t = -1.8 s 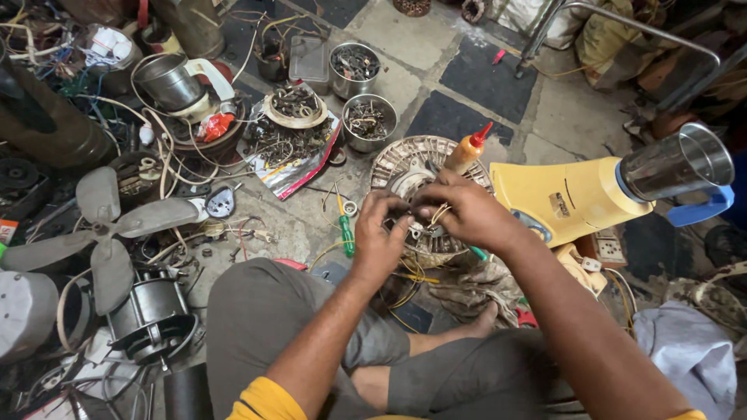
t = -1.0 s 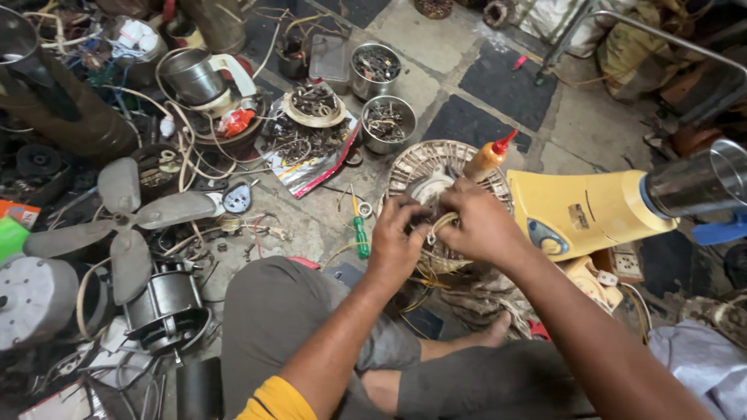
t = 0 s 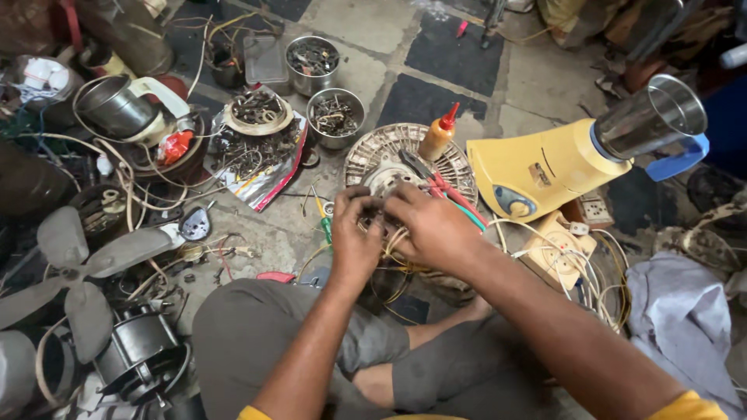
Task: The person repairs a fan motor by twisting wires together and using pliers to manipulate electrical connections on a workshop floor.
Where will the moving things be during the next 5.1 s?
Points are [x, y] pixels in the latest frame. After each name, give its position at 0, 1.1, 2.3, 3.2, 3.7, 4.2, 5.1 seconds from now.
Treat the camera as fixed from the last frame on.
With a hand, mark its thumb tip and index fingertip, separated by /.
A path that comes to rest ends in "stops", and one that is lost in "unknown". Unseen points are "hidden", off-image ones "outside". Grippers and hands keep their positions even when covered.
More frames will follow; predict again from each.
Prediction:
white cylindrical capacitor with wires: hidden hidden hidden hidden hidden [462, 276] [451, 236]
left hand: [381, 221]/[379, 204] [380, 217]/[372, 209] [381, 219]/[376, 207] [386, 221]/[377, 210] [435, 244]/[431, 213] [441, 223]/[431, 206] [436, 216]/[433, 187]
right hand: [397, 238]/[388, 208] [388, 224]/[384, 191] [398, 221]/[384, 196] [400, 204]/[400, 192] [453, 236]/[454, 225] [447, 227]/[436, 215] [432, 193]/[433, 184]

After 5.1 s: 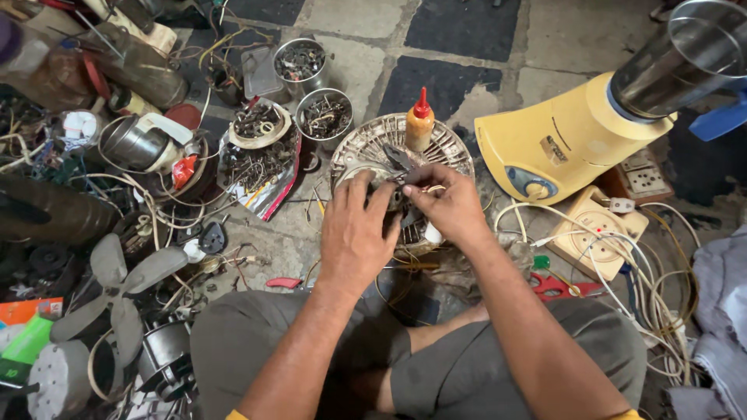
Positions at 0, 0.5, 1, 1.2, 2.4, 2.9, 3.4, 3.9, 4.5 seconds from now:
white cylindrical capacitor with wires: [433, 233] [423, 239] [417, 236] [415, 232] [382, 171] [379, 187] [380, 193] [390, 194] [386, 192]
left hand: [397, 218]/[387, 189] [390, 221]/[381, 193] [394, 214]/[386, 191] [397, 210]/[388, 189] [391, 214]/[348, 169] [389, 214]/[344, 163] [397, 217]/[364, 171] [404, 217]/[371, 178] [394, 203]/[367, 180]
right hand: [407, 190]/[408, 180] [400, 193]/[401, 186] [405, 190]/[401, 185] [405, 189]/[401, 183] [381, 168]/[390, 143] [376, 188]/[374, 165] [389, 187]/[389, 149] [411, 197]/[410, 186] [409, 193]/[410, 182]

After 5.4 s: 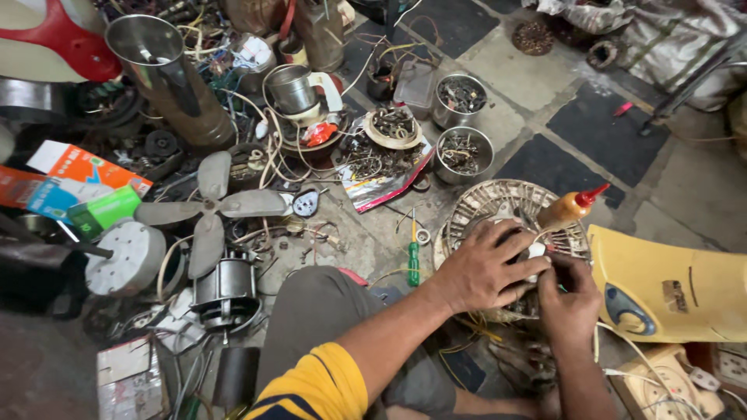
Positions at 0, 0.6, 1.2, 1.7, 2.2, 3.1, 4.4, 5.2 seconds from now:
white cylindrical capacitor with wires: [535, 253] [536, 265] [540, 271] [531, 261] [548, 307] [541, 313] stops
left hand: [524, 290]/[547, 263] [519, 262]/[521, 240] [369, 180]/[371, 181] [437, 154]/[430, 144] [554, 283]/[555, 266] [562, 279]/[562, 266] [540, 281]/[538, 267] [536, 280]/[535, 265]
right hand: [547, 267]/[552, 257] [550, 261]/[554, 253] [555, 266]/[559, 259] [548, 259]/[552, 251] [569, 279]/[565, 260] [558, 269]/[542, 257] stops

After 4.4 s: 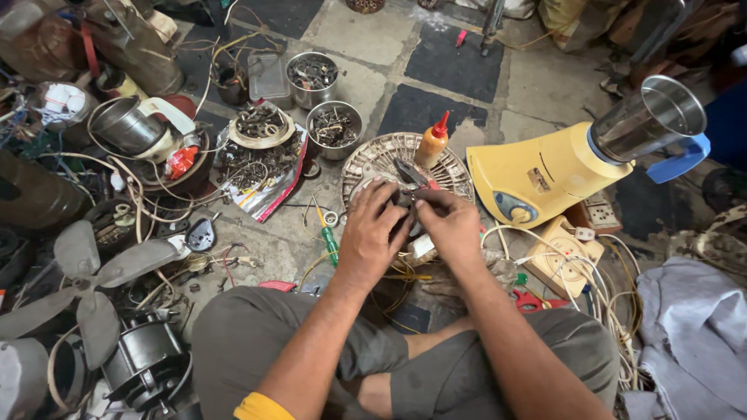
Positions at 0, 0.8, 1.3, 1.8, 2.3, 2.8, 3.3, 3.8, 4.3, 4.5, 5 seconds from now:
green-handled needle-nose pliers: hidden hidden hidden [417, 209] [417, 209] [417, 209] [417, 209] [417, 209] [417, 209] [417, 209] [437, 213]
red-handled combination pliers: [424, 182] [424, 182] [424, 182] [424, 182] [424, 182] [424, 182] [424, 182] [424, 182] [424, 182] [428, 191] [440, 187]
right hand: [419, 203]/[419, 195] [418, 202]/[420, 193] [421, 203]/[417, 192] [420, 196]/[426, 192] [443, 216]/[435, 198] [441, 226]/[429, 212] [437, 229]/[430, 207] [440, 232]/[430, 209] [445, 229]/[439, 215] [450, 225]/[459, 205] [445, 242]/[453, 227]

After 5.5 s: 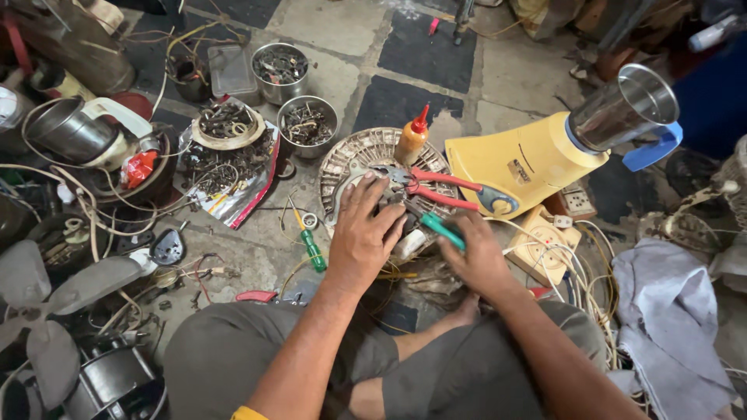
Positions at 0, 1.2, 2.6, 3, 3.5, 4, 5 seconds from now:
green-handled needle-nose pliers: [437, 226] [423, 231] [462, 253] [477, 219] [475, 207] stops
right hand: [443, 235]/[448, 220] [412, 206]/[409, 190] [466, 272]/[475, 257] [520, 245]/[497, 217] [519, 223]/[498, 203] [524, 212]/[502, 198] [517, 216]/[498, 202]

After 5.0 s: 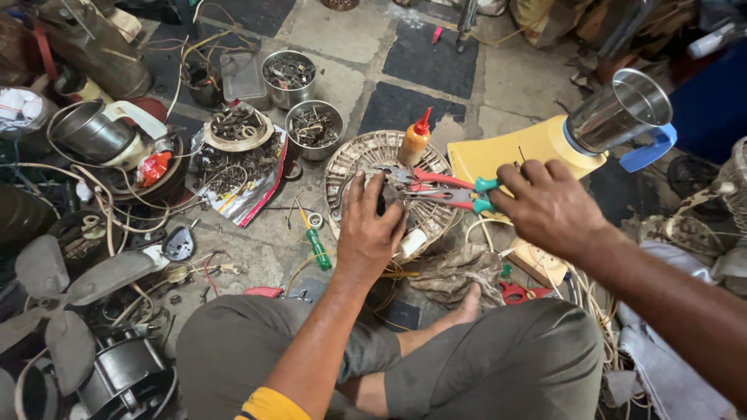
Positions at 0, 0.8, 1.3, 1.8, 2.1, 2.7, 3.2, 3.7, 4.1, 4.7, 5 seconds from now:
white cylindrical capacitor with wires: [412, 241] [412, 241] [412, 241] [412, 241] [412, 241] [408, 246] [441, 242] [425, 220] [407, 220] [407, 219] [400, 213]
green-handled needle-nose pliers: [473, 197] [475, 189] [476, 204] [470, 230] [459, 224] [458, 212] stops
left hand: [404, 219]/[398, 205] [405, 218]/[399, 205] [401, 220]/[398, 203] [403, 219]/[398, 200] [407, 228]/[399, 178] [400, 227]/[387, 169] [388, 213]/[386, 168] [393, 205]/[391, 174] [408, 184]/[404, 177] [400, 183]/[399, 172] [394, 183]/[390, 163]
right hand: [515, 209]/[497, 195] [521, 194]/[503, 183] [512, 220]/[502, 211] [498, 267]/[486, 238] [475, 255]/[471, 233] [420, 259]/[412, 237] [449, 255]/[445, 233] [426, 230]/[431, 206] [403, 227]/[416, 214] [406, 225]/[415, 209] [402, 231]/[411, 202]

